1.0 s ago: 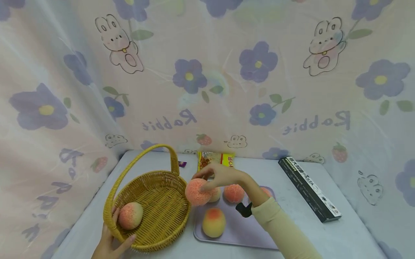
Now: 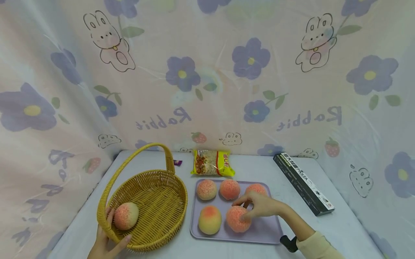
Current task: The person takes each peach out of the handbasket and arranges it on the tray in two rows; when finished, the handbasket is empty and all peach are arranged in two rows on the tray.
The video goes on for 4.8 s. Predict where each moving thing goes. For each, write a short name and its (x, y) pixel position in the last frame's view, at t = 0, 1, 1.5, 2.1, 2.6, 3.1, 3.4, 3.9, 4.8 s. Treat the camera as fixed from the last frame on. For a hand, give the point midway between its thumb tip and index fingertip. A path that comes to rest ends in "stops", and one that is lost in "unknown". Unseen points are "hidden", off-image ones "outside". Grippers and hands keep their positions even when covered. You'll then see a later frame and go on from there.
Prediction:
right hand: (239, 215) (242, 218) (240, 220) (239, 219) (226, 204) (171, 197) (142, 202) (126, 208) (120, 220)

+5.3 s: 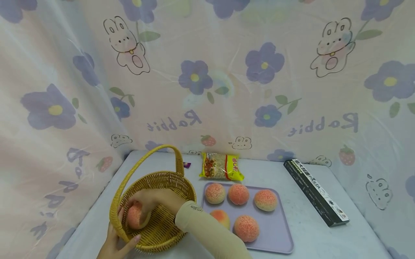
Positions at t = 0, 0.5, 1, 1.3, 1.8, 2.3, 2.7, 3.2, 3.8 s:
pink and cream peach: (137, 216) (136, 202) (162, 186) (191, 179) (246, 190) (273, 217) (274, 228) stops
right hand: (133, 217) (134, 204) (161, 185) (191, 180) (249, 189) (276, 216) (277, 227) stops

